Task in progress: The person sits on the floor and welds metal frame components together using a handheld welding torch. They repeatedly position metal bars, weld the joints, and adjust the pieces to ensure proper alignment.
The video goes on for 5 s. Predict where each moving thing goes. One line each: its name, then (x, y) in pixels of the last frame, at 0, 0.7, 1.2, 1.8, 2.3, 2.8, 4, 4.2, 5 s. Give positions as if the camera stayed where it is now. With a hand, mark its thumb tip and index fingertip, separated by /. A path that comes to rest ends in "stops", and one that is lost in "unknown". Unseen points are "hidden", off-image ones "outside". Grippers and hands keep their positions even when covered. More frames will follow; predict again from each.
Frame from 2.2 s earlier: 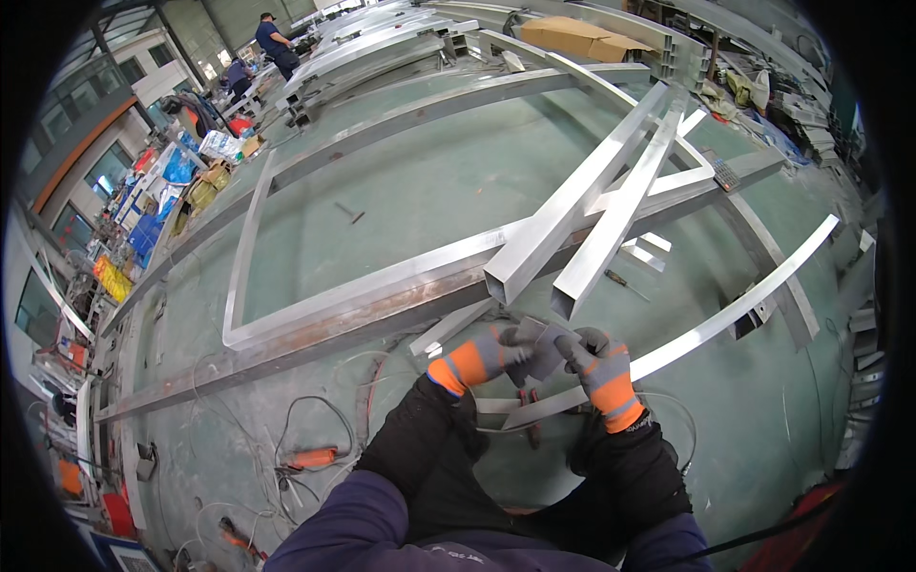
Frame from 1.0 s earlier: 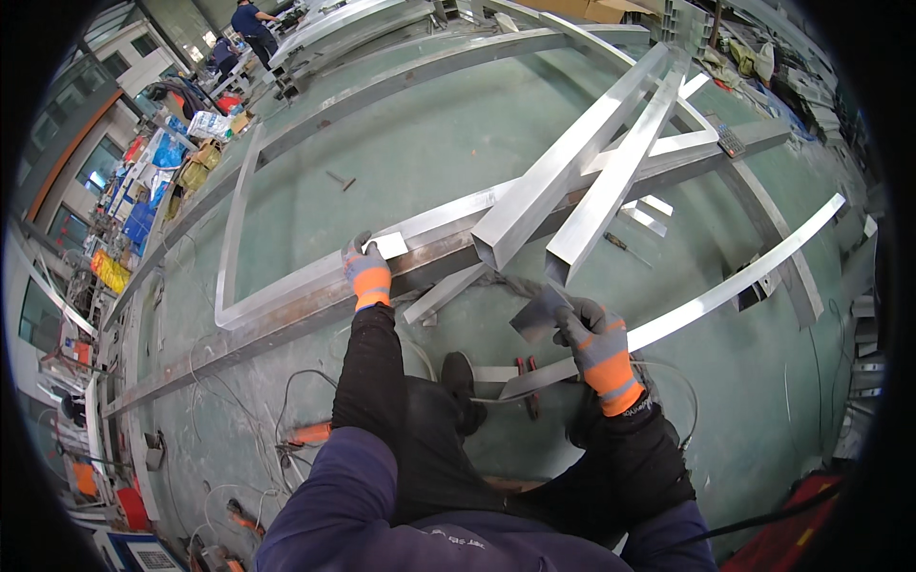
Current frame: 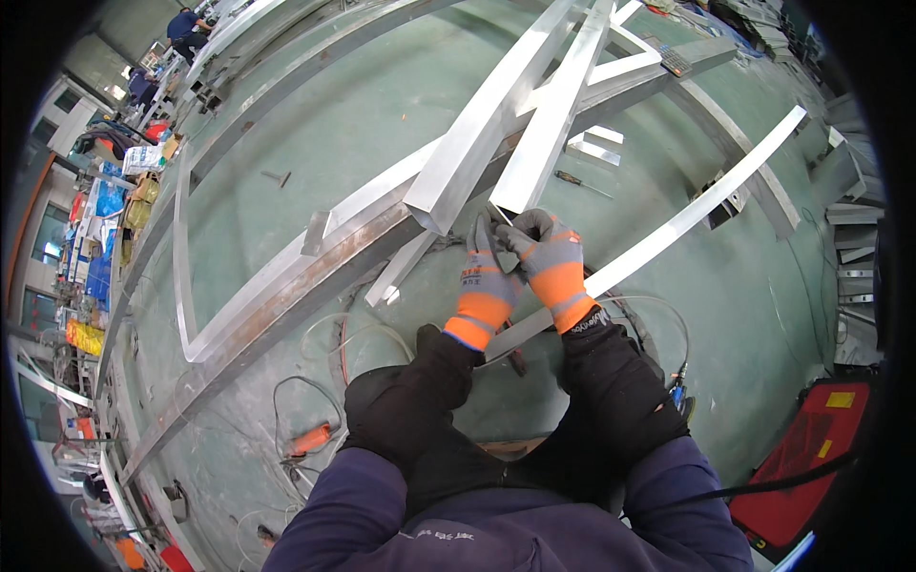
small rectangular metal plate: (502, 240) (503, 229) (498, 228) (501, 228) (497, 228) (495, 225) (492, 218) (496, 220) hidden
left hand: (521, 261)/(480, 212) (521, 235)/(495, 209) (506, 227)/(502, 213) (520, 233)/(504, 216) (518, 234)/(496, 210) (503, 236)/(492, 218) (497, 235)/(496, 228) (493, 229)/(503, 227) (470, 211)/(485, 207)
right hand: (504, 231)/(517, 235) (522, 224)/(533, 220) (522, 230)/(513, 213) (528, 226)/(523, 207) (519, 228)/(520, 208) (519, 224)/(517, 208) (515, 218)/(513, 206) (518, 219)/(515, 206) (657, 429)/(657, 431)

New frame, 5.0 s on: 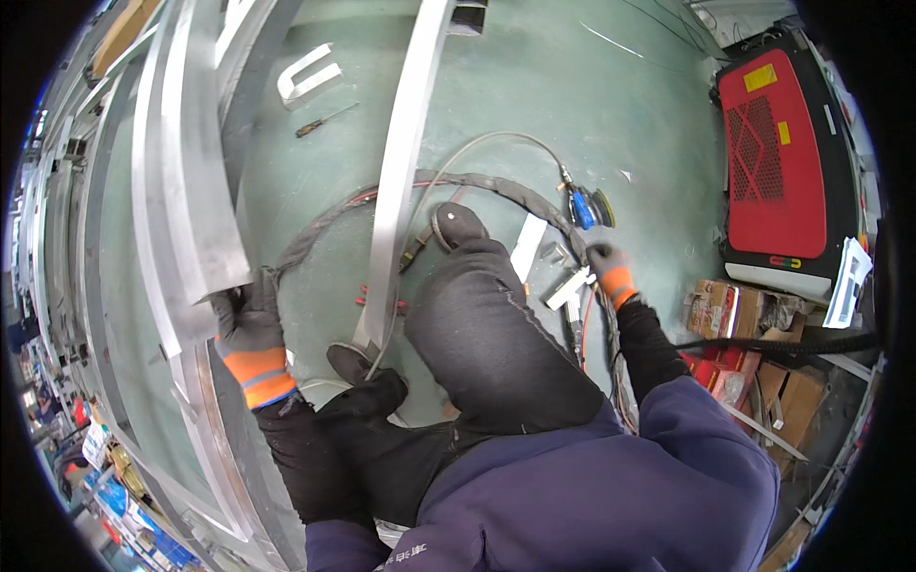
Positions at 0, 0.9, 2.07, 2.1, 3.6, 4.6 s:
handheld laser welding torch: (570, 289) (601, 275) hidden hidden (143, 345) (141, 343)
left hand: (214, 300)/(223, 278) (224, 311)/(234, 292) (258, 254)/(271, 233) (257, 252)/(272, 231) (255, 246)/(279, 224) (253, 256)/(274, 228)
right hand: (587, 248)/(589, 248) (568, 312)/(569, 302) (209, 190)/(158, 80) (177, 243)/(132, 124) (218, 307)/(189, 269) (220, 308)/(190, 264)

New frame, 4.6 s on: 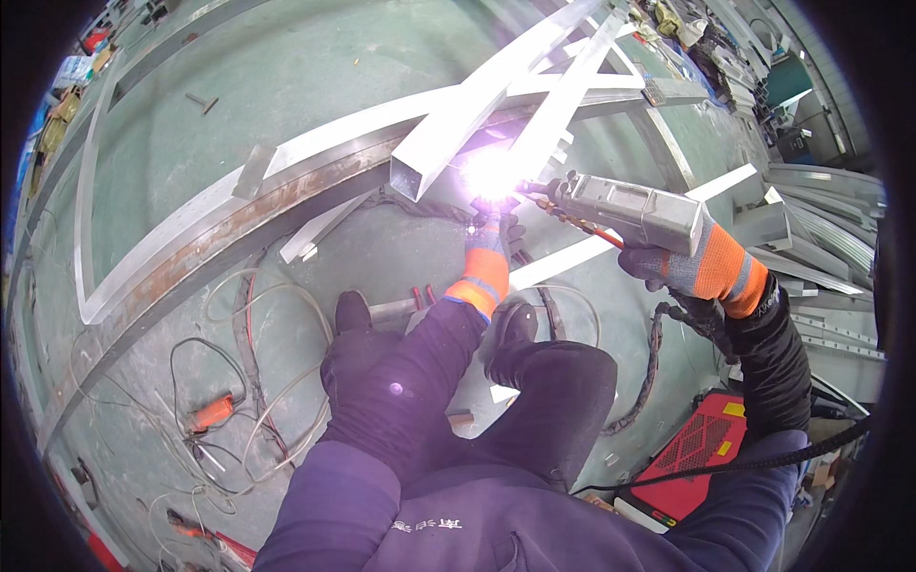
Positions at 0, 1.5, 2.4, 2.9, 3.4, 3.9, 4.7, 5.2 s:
small rectangular metal plate: (492, 204) (487, 202) (484, 200) (483, 198) (456, 178) (464, 180) (478, 181) (478, 182)
square aluminum tube: (563, 103) (563, 103) (563, 103) (597, 100) (598, 107) (585, 117) (581, 102) (581, 102)
handheld laser welding torch: (627, 212) (638, 232) (633, 364) (591, 388) (595, 391) (607, 390) (601, 219) (598, 215)
left hand: (494, 202)/(508, 206) (486, 203)/(496, 206) (461, 178)/(492, 198) (478, 168)/(487, 180) (496, 183)/(458, 169) (489, 193)/(437, 159) (538, 237)/(482, 189) (540, 233)/(484, 188)
right hand: (633, 266)/(611, 211) (649, 287)/(628, 238) (618, 401)/(624, 374) (577, 421)/(589, 392) (580, 418)/(595, 391) (586, 418)/(614, 374) (593, 262)/(592, 222) (581, 255)/(581, 216)

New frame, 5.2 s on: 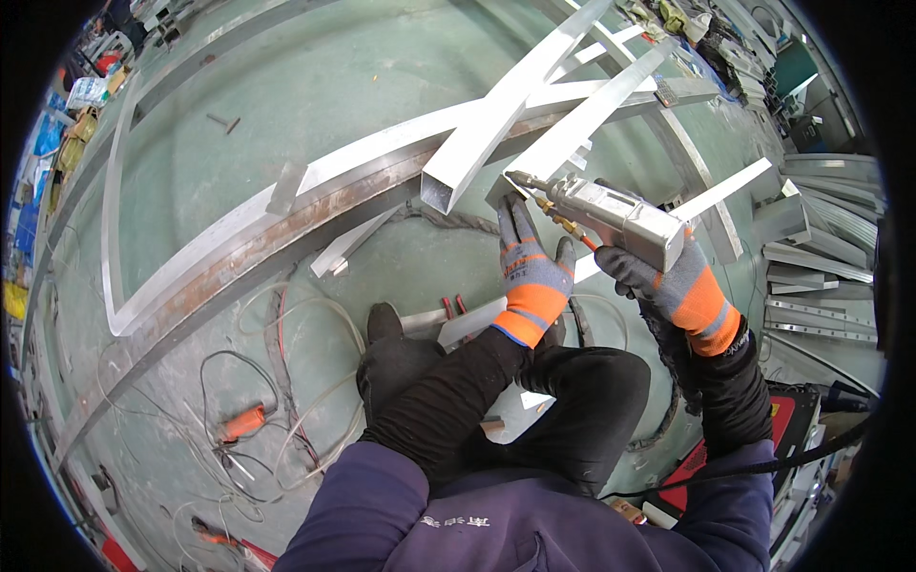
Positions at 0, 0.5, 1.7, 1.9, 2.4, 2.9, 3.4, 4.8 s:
handheld laser welding torch: (618, 220) (617, 223) (618, 228) (620, 229) (624, 235) (625, 240) (630, 245) (618, 209)
left hand: (565, 240)/(510, 198) (566, 240)/(510, 198) (563, 242)/(507, 193) (563, 242)/(508, 194) (563, 240)/(509, 194) (560, 241)/(509, 197) (552, 238)/(499, 199) (525, 211)/(532, 221)
right hand: (604, 259)/(603, 222) (605, 269)/(605, 217) (604, 265)/(599, 213) (608, 267)/(604, 219) (612, 274)/(609, 224) (615, 280)/(613, 232) (621, 286)/(616, 244) (615, 253)/(613, 228)

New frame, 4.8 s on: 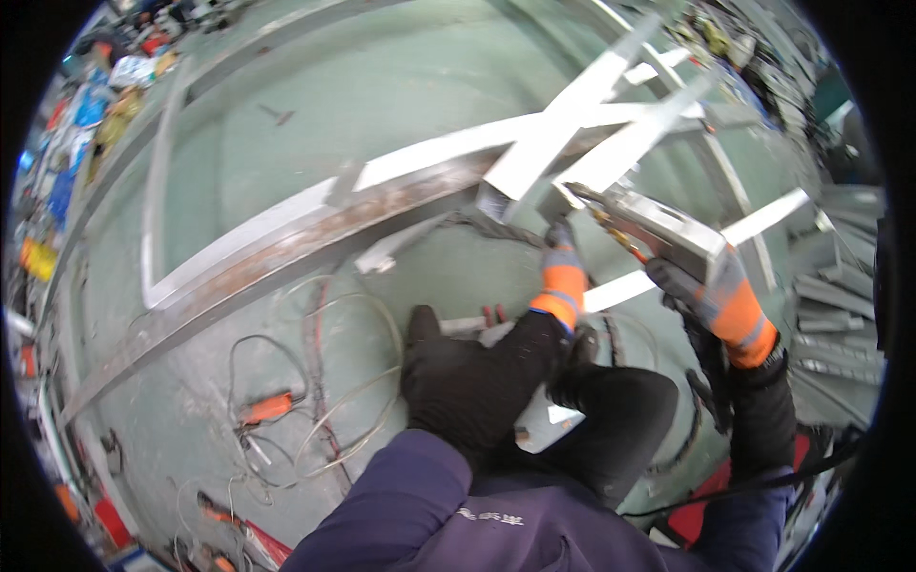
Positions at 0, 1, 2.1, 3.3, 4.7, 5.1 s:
small rectangular metal plate: (555, 203) (536, 201) (536, 204) (546, 203) stops
handheld laser welding torch: (661, 230) (649, 233) (647, 233) (805, 346) (640, 364) (641, 370)
left hand: (569, 227)/(574, 237) (558, 245)/(546, 231) (541, 228)/(545, 217) (548, 230)/(543, 231) (565, 382)/(548, 357) (550, 362)/(542, 338)
right hand: (656, 273)/(656, 248) (642, 274)/(639, 239) (637, 275)/(636, 243) (783, 373)/(785, 355) (644, 392)/(649, 365) (625, 396)/(647, 342)

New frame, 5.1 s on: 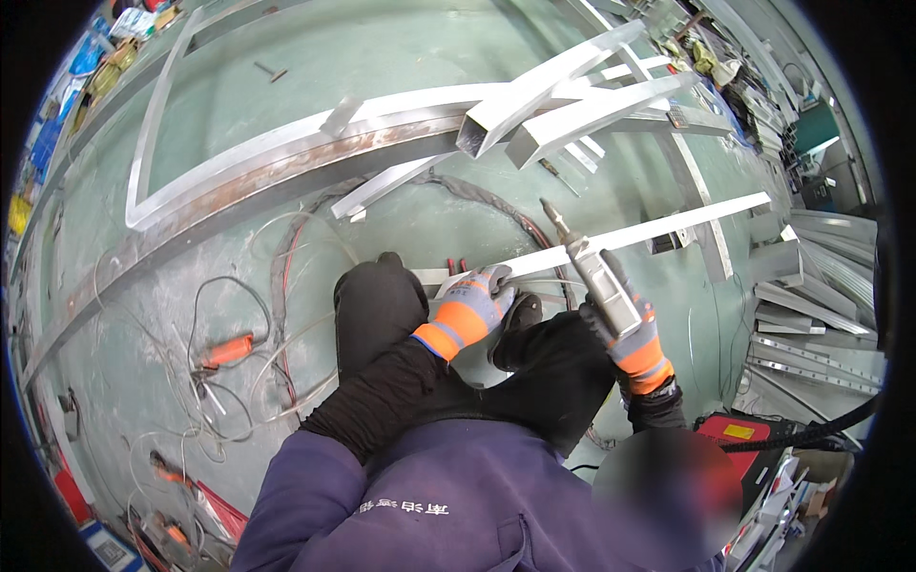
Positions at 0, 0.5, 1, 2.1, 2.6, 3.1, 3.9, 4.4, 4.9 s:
handheld laser welding torch: (601, 283) (623, 173) (619, 167) (650, 212) (652, 198) (618, 177) (610, 169) (612, 169) (618, 176)
left hand: (514, 290)/(507, 271) (580, 186)/(592, 189) (570, 184)/(588, 184) (566, 164)/(569, 159) (565, 164)/(584, 170) (573, 171)/(600, 196) (534, 176)/(518, 170) (531, 180)/(519, 171) (533, 185)/(524, 172)
right hand: (587, 310)/(605, 257) (613, 201)/(613, 177) (609, 193)/(610, 181) (666, 237)/(638, 225) (651, 223)/(641, 214) (604, 198)/(605, 175) (599, 195)/(601, 184) (600, 192)/(603, 179) (605, 201)/(608, 188)

